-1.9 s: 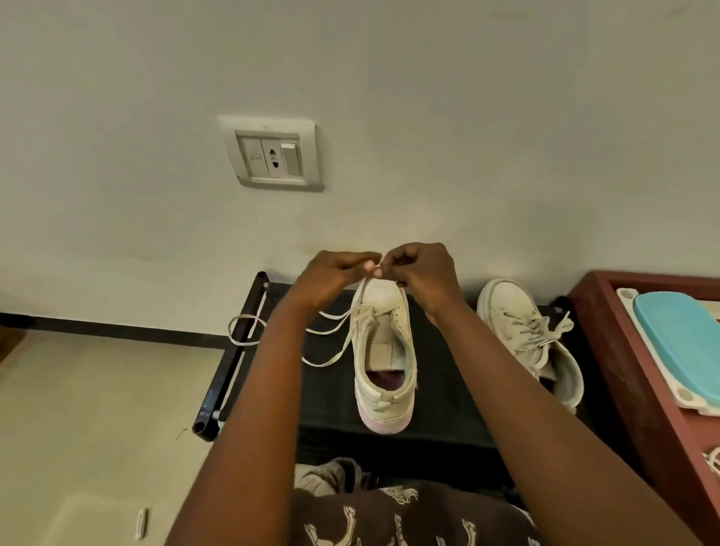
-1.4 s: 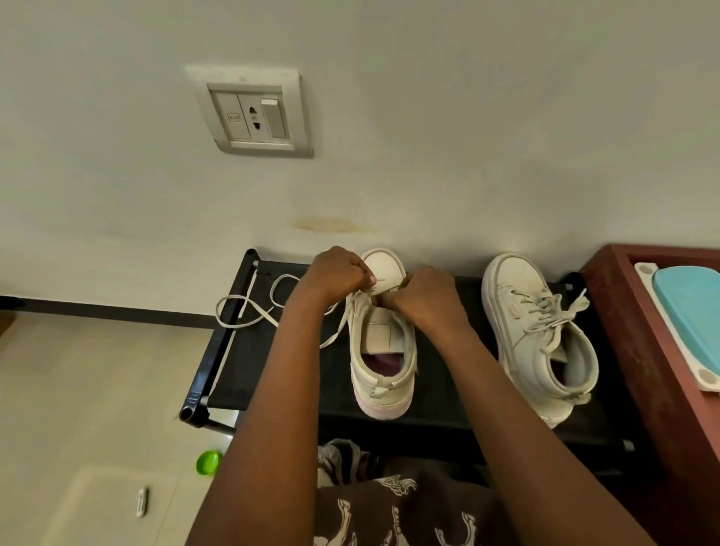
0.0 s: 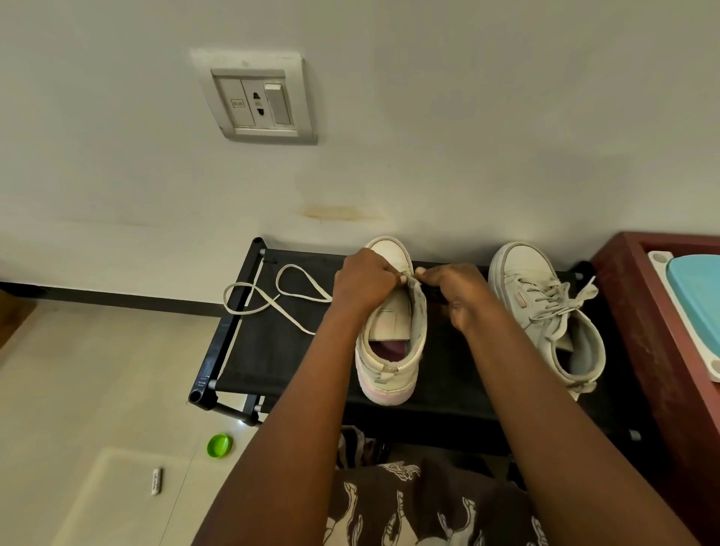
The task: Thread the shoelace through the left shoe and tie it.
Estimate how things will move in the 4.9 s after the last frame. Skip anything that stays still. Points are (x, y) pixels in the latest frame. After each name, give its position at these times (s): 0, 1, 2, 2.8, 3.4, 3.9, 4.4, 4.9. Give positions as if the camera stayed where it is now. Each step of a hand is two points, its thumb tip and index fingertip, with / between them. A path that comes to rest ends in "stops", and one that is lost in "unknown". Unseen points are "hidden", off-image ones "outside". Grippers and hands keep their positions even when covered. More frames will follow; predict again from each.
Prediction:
white shoelace: (317, 302) (414, 276) (415, 277) (417, 278) (388, 279) (387, 278) (394, 277) (387, 278)
left hand: (399, 276)/(397, 280) (392, 266)/(387, 280) (394, 271)/(388, 286) (401, 275)/(400, 280) (369, 278)/(376, 268) (368, 269)/(379, 273) (389, 270)/(385, 285) (366, 290)/(367, 290)
right hand: (413, 276)/(409, 279) (575, 231)/(578, 221) (519, 252)/(526, 247) (493, 257)/(486, 253) (410, 275)/(404, 274) (406, 277)/(405, 274) (411, 273)/(412, 287) (405, 273)/(408, 286)

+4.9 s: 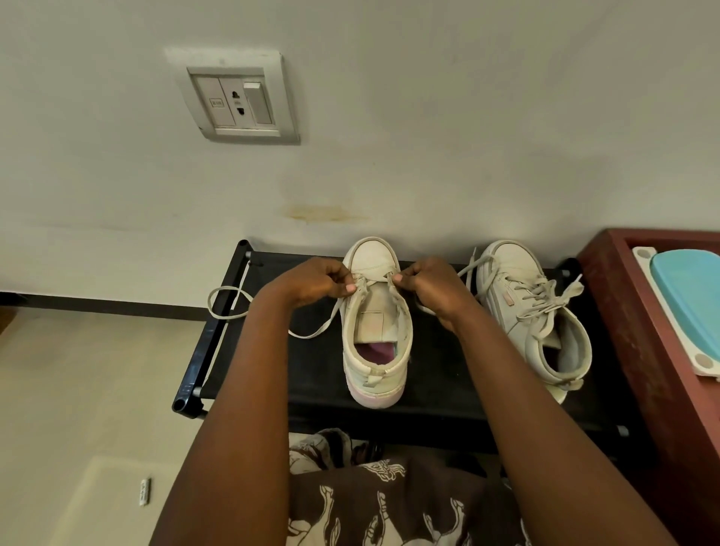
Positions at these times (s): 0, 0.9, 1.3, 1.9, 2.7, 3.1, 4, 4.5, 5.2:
white shoelace: (375, 279) (370, 280) (338, 278) (316, 260) (346, 243) (361, 245) (362, 250) (382, 283) (400, 284)
left hand: (354, 291)/(354, 291) (344, 286)/(349, 290) (326, 263)/(330, 278) (315, 262)/(327, 255) (296, 273)/(311, 280) (364, 216)/(374, 199) (341, 241)/(344, 248) (377, 277)/(364, 275) (397, 269)/(376, 280)
right hand: (393, 274)/(396, 287) (398, 279)/(395, 285) (383, 245)/(381, 247) (335, 219)/(330, 221) (451, 151)/(456, 139) (397, 180)/(402, 169) (401, 244)/(387, 251) (383, 282)/(388, 277) (412, 294)/(409, 295)

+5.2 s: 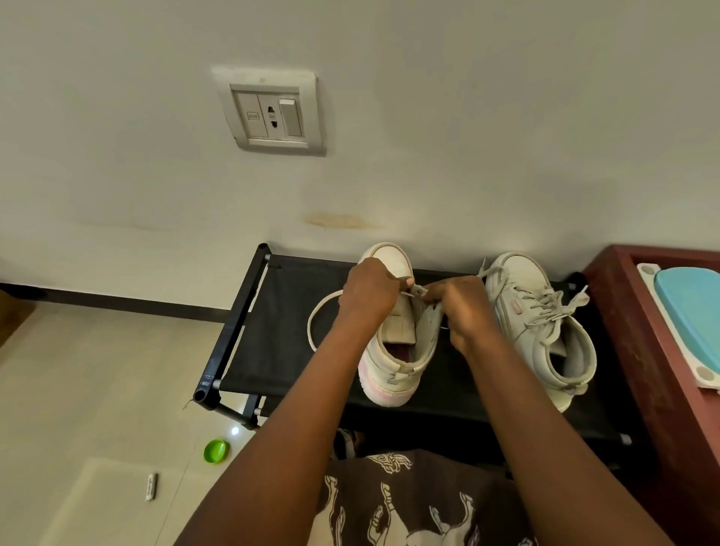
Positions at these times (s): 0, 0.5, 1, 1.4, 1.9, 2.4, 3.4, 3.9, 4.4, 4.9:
white shoelace: (413, 289) (409, 289) (405, 285) (409, 289) (412, 289) (414, 289) (447, 284) (404, 289) (414, 290) (405, 289)
left hand: (411, 275)/(390, 285) (392, 282)/(390, 286) (395, 275)/(399, 265) (396, 279)/(394, 274) (394, 281)/(389, 283) (400, 278)/(391, 283) (394, 277)/(394, 279) (349, 255)/(363, 253) (327, 302)/(360, 291) (350, 296)/(361, 285)
right hand: (425, 300)/(421, 300) (415, 294)/(417, 298) (416, 296)/(415, 299) (421, 295)/(420, 298) (419, 297)/(422, 299) (416, 297)/(419, 301) (559, 267)/(547, 268) (422, 279)/(422, 300) (460, 294)/(450, 291) (401, 281)/(407, 288)

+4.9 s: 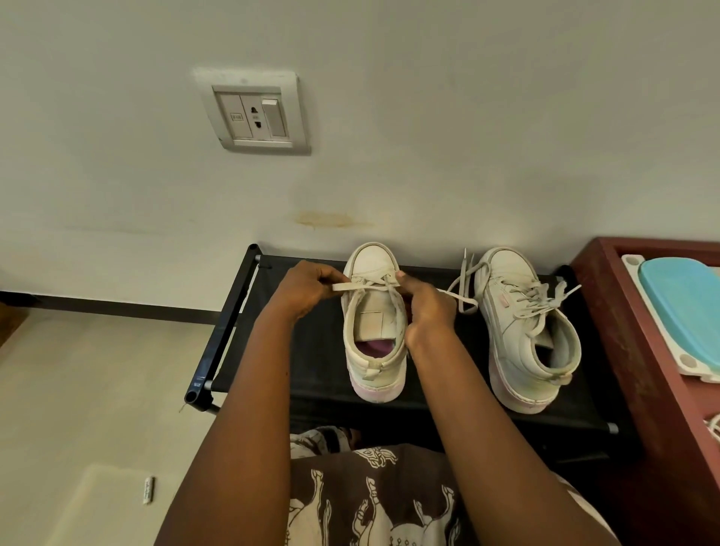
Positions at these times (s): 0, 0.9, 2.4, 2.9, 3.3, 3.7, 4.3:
white shoelace: (394, 286) (411, 287) (403, 292) (399, 278) (403, 277) (410, 270) (434, 247)
left hand: (339, 293)/(350, 283) (367, 278)/(372, 278) (390, 273)/(398, 268) (388, 275)/(398, 271) (388, 278)/(399, 275) (382, 278)/(397, 276) (432, 248)/(430, 244)
right hand: (389, 277)/(396, 285) (417, 285)/(414, 289) (443, 289)/(484, 262) (383, 267)/(384, 280) (393, 271)/(396, 272) (435, 248)/(432, 244) (451, 205)/(453, 203)

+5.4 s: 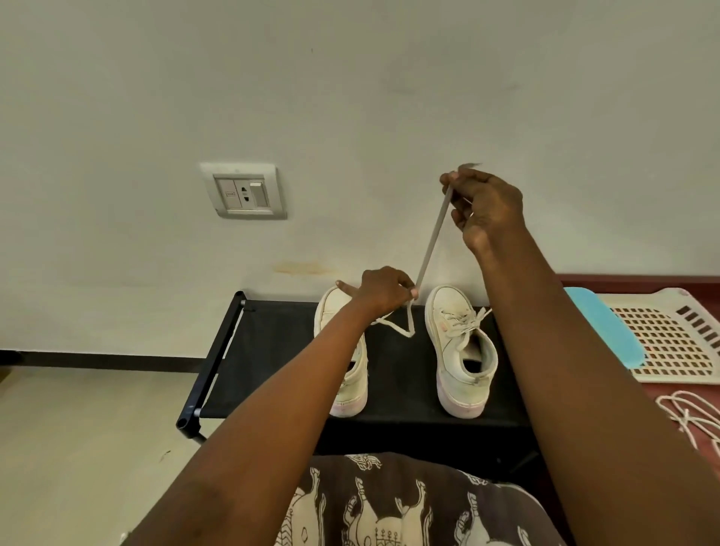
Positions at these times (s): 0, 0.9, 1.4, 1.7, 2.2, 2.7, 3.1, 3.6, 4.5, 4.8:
white shoelace: (416, 290) (383, 325) (337, 318) (329, 320) (327, 319) (332, 318) (320, 319) (337, 320) (331, 320) (330, 319)
left hand: (413, 289)/(411, 290) (338, 325)/(331, 325) (317, 323)/(319, 337) (315, 323)/(323, 333) (318, 313)/(325, 324) (305, 319)/(313, 315) (232, 311)/(235, 298) (321, 321)/(325, 322) (327, 320)/(324, 311) (318, 314)/(319, 309)
right hand: (447, 179)/(458, 170) (367, 280)/(364, 275) (336, 314)/(334, 312) (333, 310)/(332, 306) (334, 312)/(333, 310) (352, 325)/(346, 302) (360, 325)/(369, 312) (356, 326)/(369, 318) stops

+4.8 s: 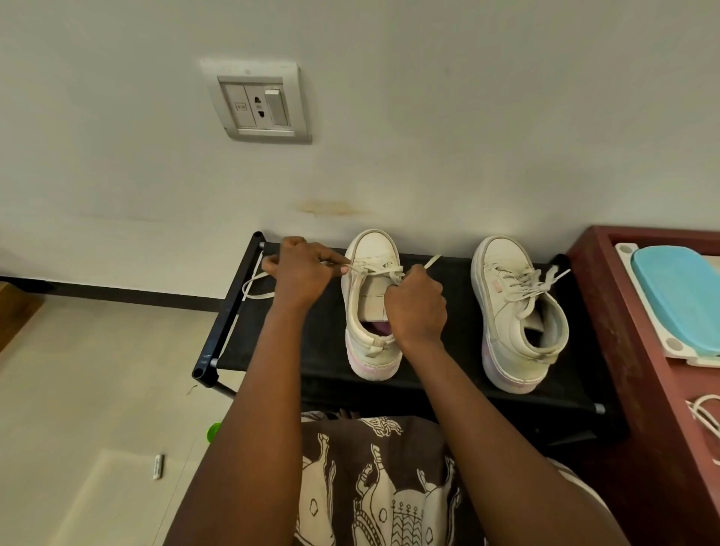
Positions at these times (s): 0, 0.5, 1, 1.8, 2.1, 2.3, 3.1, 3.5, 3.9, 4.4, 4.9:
white shoelace: (360, 269) (354, 269) (366, 270) (369, 271) (369, 271) (368, 270) (369, 270) (383, 270) (407, 247) (441, 258) (450, 279)
left hand: (346, 263)/(347, 257) (319, 257)/(333, 252) (345, 278)/(357, 283) (349, 271)/(350, 288) (354, 279)/(352, 291) (347, 281)/(350, 292) (349, 280)/(348, 294) (351, 278)/(348, 293) (403, 226)/(409, 214) (434, 257)/(433, 257) (429, 285)/(429, 281)
right hand: (398, 280)/(409, 270) (398, 275)/(404, 256) (389, 253)/(389, 284) (409, 266)/(418, 259) (394, 260)/(399, 278) (386, 270)/(388, 273) (382, 271)/(384, 268) (426, 239)/(426, 237) (444, 196)/(440, 197) (510, 178)/(511, 178) (585, 155)/(593, 150)

